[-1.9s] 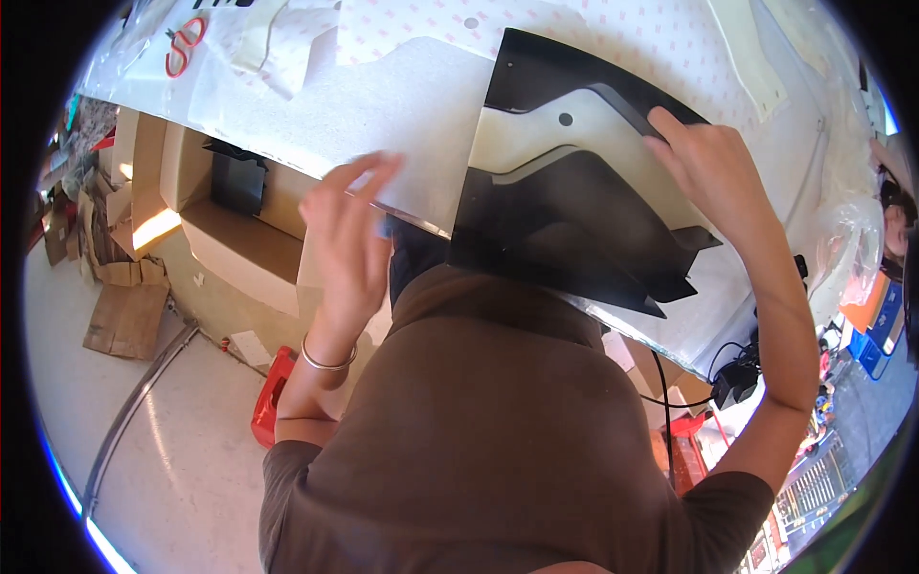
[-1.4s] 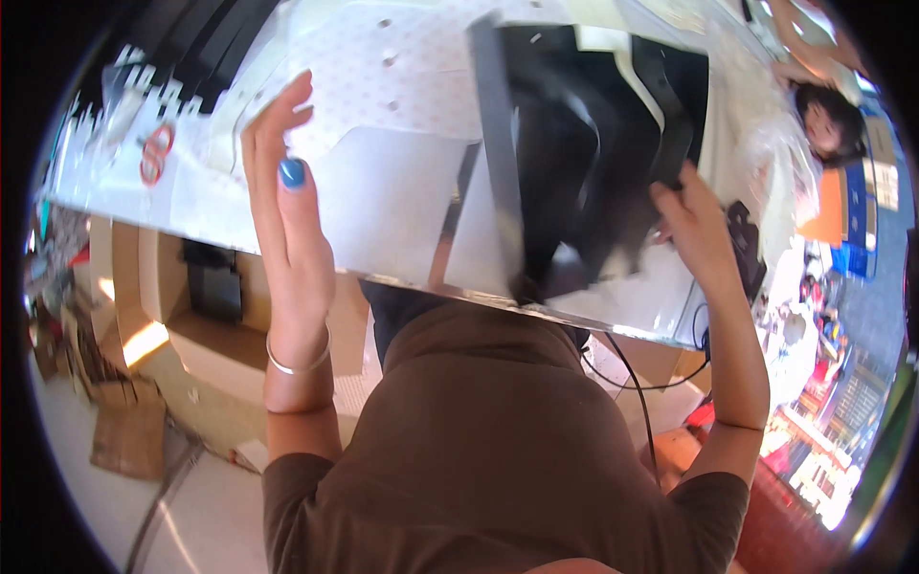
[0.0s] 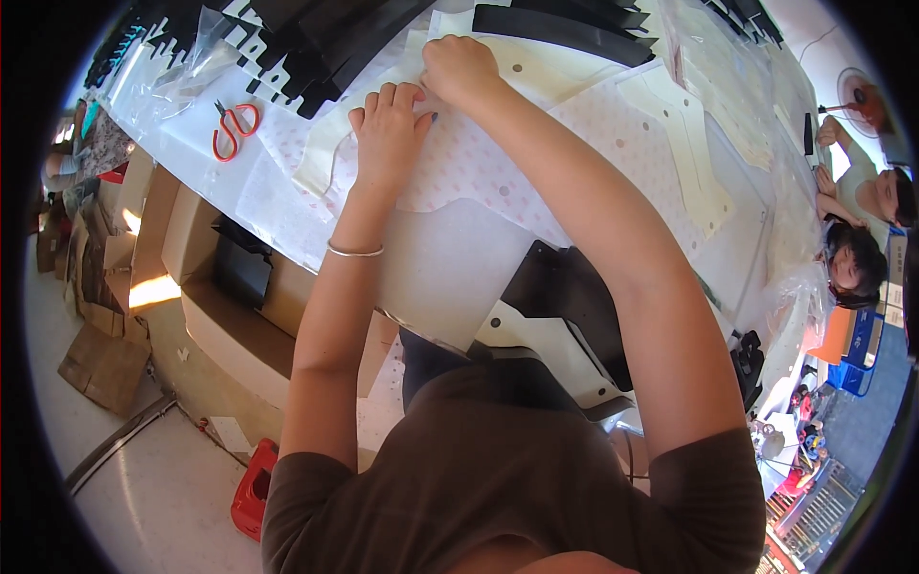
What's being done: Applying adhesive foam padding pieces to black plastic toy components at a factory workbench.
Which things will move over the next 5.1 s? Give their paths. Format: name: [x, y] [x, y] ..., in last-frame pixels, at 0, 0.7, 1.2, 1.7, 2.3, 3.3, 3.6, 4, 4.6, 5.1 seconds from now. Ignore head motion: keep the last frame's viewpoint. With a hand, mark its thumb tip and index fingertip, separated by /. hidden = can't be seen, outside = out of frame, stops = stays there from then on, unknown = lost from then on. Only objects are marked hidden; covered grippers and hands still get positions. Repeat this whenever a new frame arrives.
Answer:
cream zigzag adhesive foam pad: [538, 69] [711, 99] [681, 165] [599, 297] [586, 364] [596, 368] [593, 367] [593, 366] [601, 368] [606, 367]
left hand: [425, 121]/[420, 100] [434, 111]/[470, 86] [712, 264]/[712, 204] [650, 365]/[678, 293] [608, 370]/[606, 349] [615, 373]/[610, 352] [612, 374]/[608, 351] [603, 372]/[599, 351] [611, 371]/[611, 354] [618, 371]/[620, 356]
right hand: [434, 77]/[436, 70] [782, 133]/[766, 123] unknown

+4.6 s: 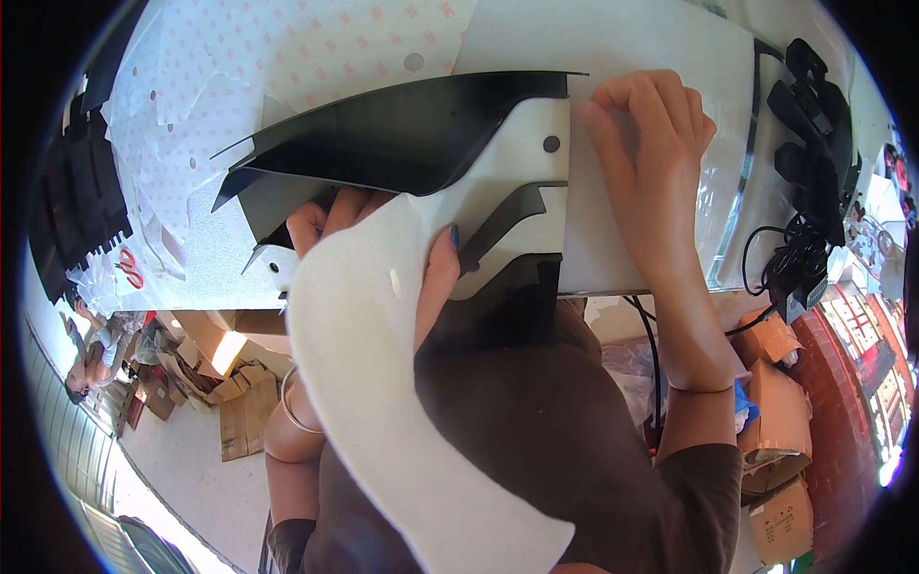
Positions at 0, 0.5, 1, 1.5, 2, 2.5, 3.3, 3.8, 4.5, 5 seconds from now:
cream zigzag adhesive foam pad: [395, 261] [391, 260] [399, 262] [353, 253] [296, 236] [303, 200] [320, 200] [278, 219] [291, 223] [356, 217]
left hand: [435, 246]/[419, 216] [444, 242]/[432, 212] [441, 242]/[425, 215] [426, 259]/[366, 204] [181, 289]/[175, 252] [218, 228]/[211, 221] [236, 235]/[228, 222] [195, 332]/[171, 293] [161, 255]/[192, 230] [287, 323]/[309, 276]
right hand: [591, 117]/[598, 106] [588, 200]/[578, 146] [579, 199]/[568, 154] [553, 179]/[539, 142] [525, 218]/[488, 198] [392, 250]/[338, 209] [388, 272]/[371, 221] [466, 235]/[449, 242] [445, 236]/[436, 239] [482, 177]/[446, 161]

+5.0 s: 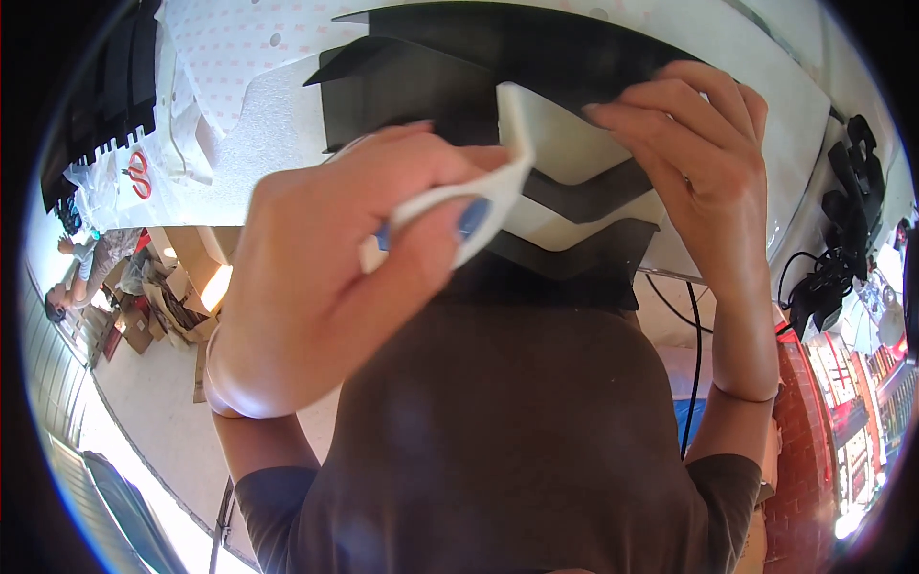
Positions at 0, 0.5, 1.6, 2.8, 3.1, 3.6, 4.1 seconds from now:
cream zigzag adhesive foam pad: [531, 132] [480, 154] [460, 113] [461, 107] [456, 110] [461, 108] [463, 108]
left hand: [440, 224]/[462, 178] [239, 223]/[287, 152] [275, 118]/[314, 114] [306, 154]/[317, 115] [292, 154]/[270, 130] [314, 130]/[308, 128] [324, 127]/[320, 127]
right hand: [634, 141]/[616, 115] [642, 131]/[625, 104] [571, 200]/[572, 126] [574, 190]/[574, 115] [573, 191]/[574, 116] [574, 196]/[582, 125] [578, 195]/[581, 122]

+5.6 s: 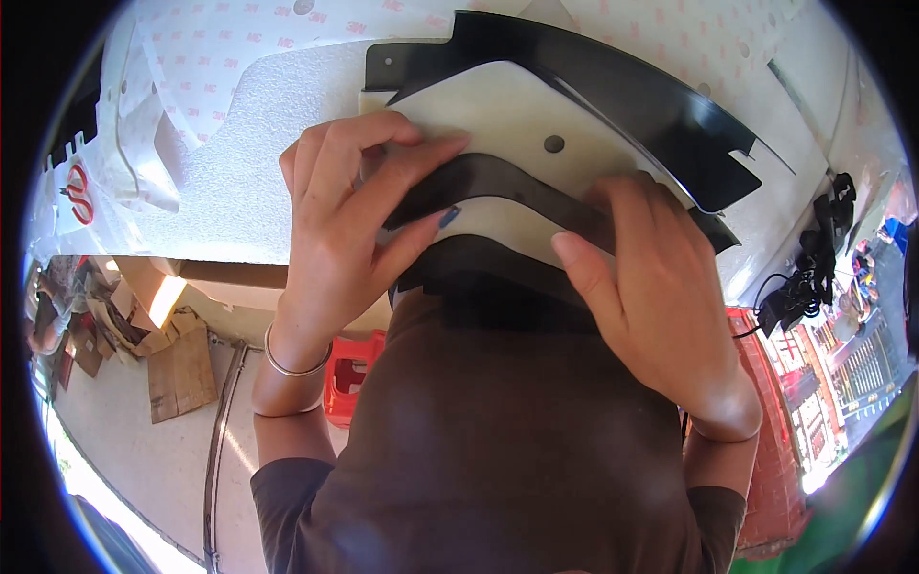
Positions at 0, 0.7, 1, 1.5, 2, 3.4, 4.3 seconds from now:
black finned plastic panel with foam padding: [546, 179] [546, 179] [546, 179] [546, 179] [546, 179] [552, 174] [573, 182]
cream zigzag adhesive foam pad: [553, 143] [556, 145] [556, 145] [556, 145] [556, 145] [539, 108] [539, 102]
left hand: [435, 220]/[446, 151] [393, 203]/[385, 173] [388, 204]/[406, 177] [392, 192]/[412, 171] [391, 193]/[414, 169] [416, 194]/[406, 181] [417, 207]/[387, 146]
right hand: [567, 247]/[602, 204] [605, 284]/[637, 228] [592, 297]/[620, 199] [587, 321]/[604, 196] [609, 309]/[623, 198] [450, 227]/[460, 121] [444, 183]/[442, 173]

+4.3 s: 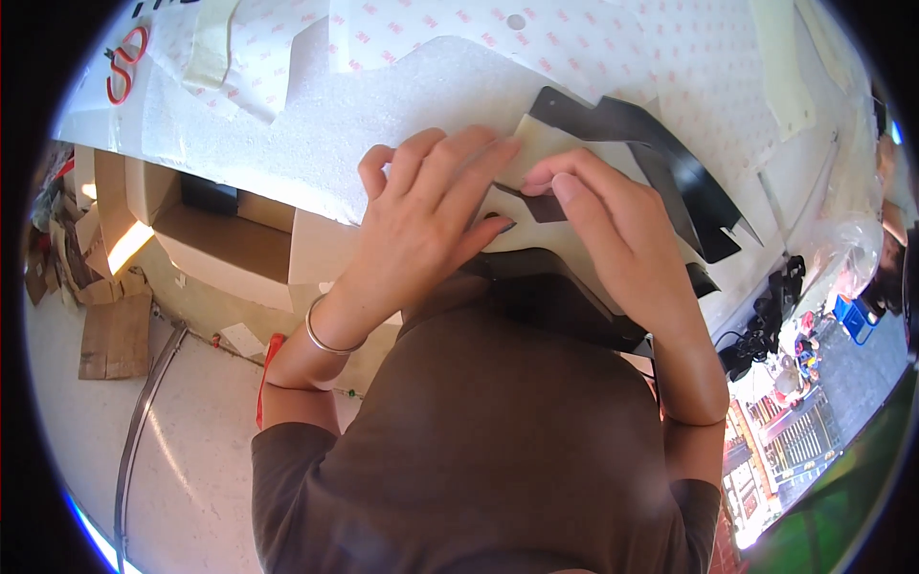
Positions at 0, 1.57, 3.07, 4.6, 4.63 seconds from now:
black finned plastic panel with foam padding: [596, 230] [623, 140] [197, 138] stops
cream zigzag adhesive foam pad: [617, 165] [683, 139] hidden hidden hidden
left hand: [492, 216]/[502, 157] [485, 141]/[494, 104] [132, 230]/[137, 223] [452, 176]/[553, 184] [472, 152]/[572, 159]
right hand: [561, 198]/[542, 193] [792, 299]/[791, 267] [747, 239]/[735, 262] [759, 276]/[742, 227] [743, 275]/[739, 227]

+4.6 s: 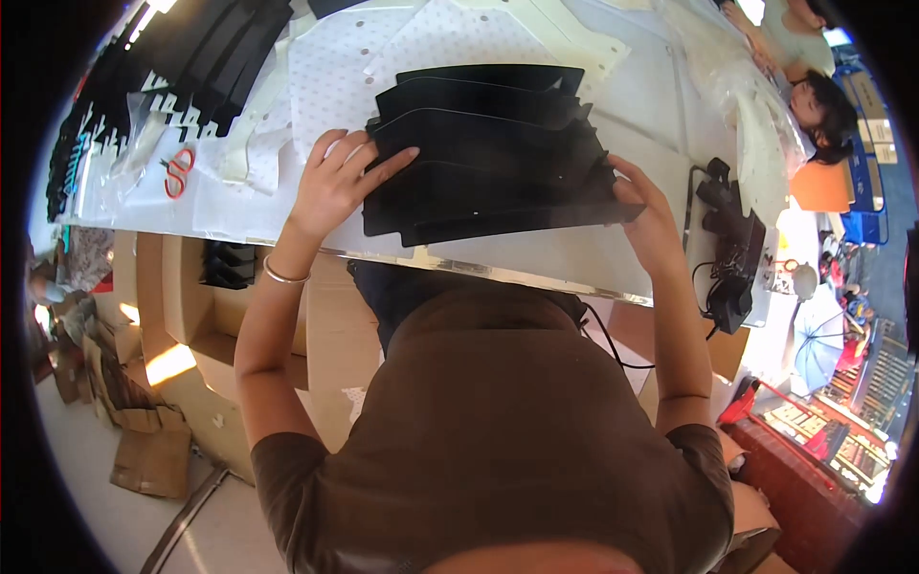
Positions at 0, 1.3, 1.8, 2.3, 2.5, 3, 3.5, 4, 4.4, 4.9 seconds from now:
bare black finned plastic panel: [491, 155] [516, 197] [516, 197] [516, 197] [516, 197] [516, 197] [516, 197] [494, 199] [490, 160] [512, 229]
cream zigzag adhesive foam pad: hidden outside [751, 98] [498, 55] [477, 104] [477, 129] [489, 139] [270, 106] [244, 146] [480, 134]
left hand: [372, 177]/[414, 155] outside/[456, 1] [426, 12]/[426, 8] [582, 136]/[575, 117] [496, 122]/[497, 116] [519, 166]/[519, 157] [531, 173]/[527, 157] [253, 139]/[272, 103] [241, 175]/[241, 133] [515, 169]/[516, 155]
right hand: [622, 181]/[604, 158] [485, 1]/[491, 5] [829, 136]/[815, 128] [699, 90]/[678, 87] [685, 129]/[657, 113] [608, 195]/[610, 186] [604, 184]/[613, 184] [542, 150]/[532, 147] [558, 190]/[551, 180] [617, 198]/[621, 193]

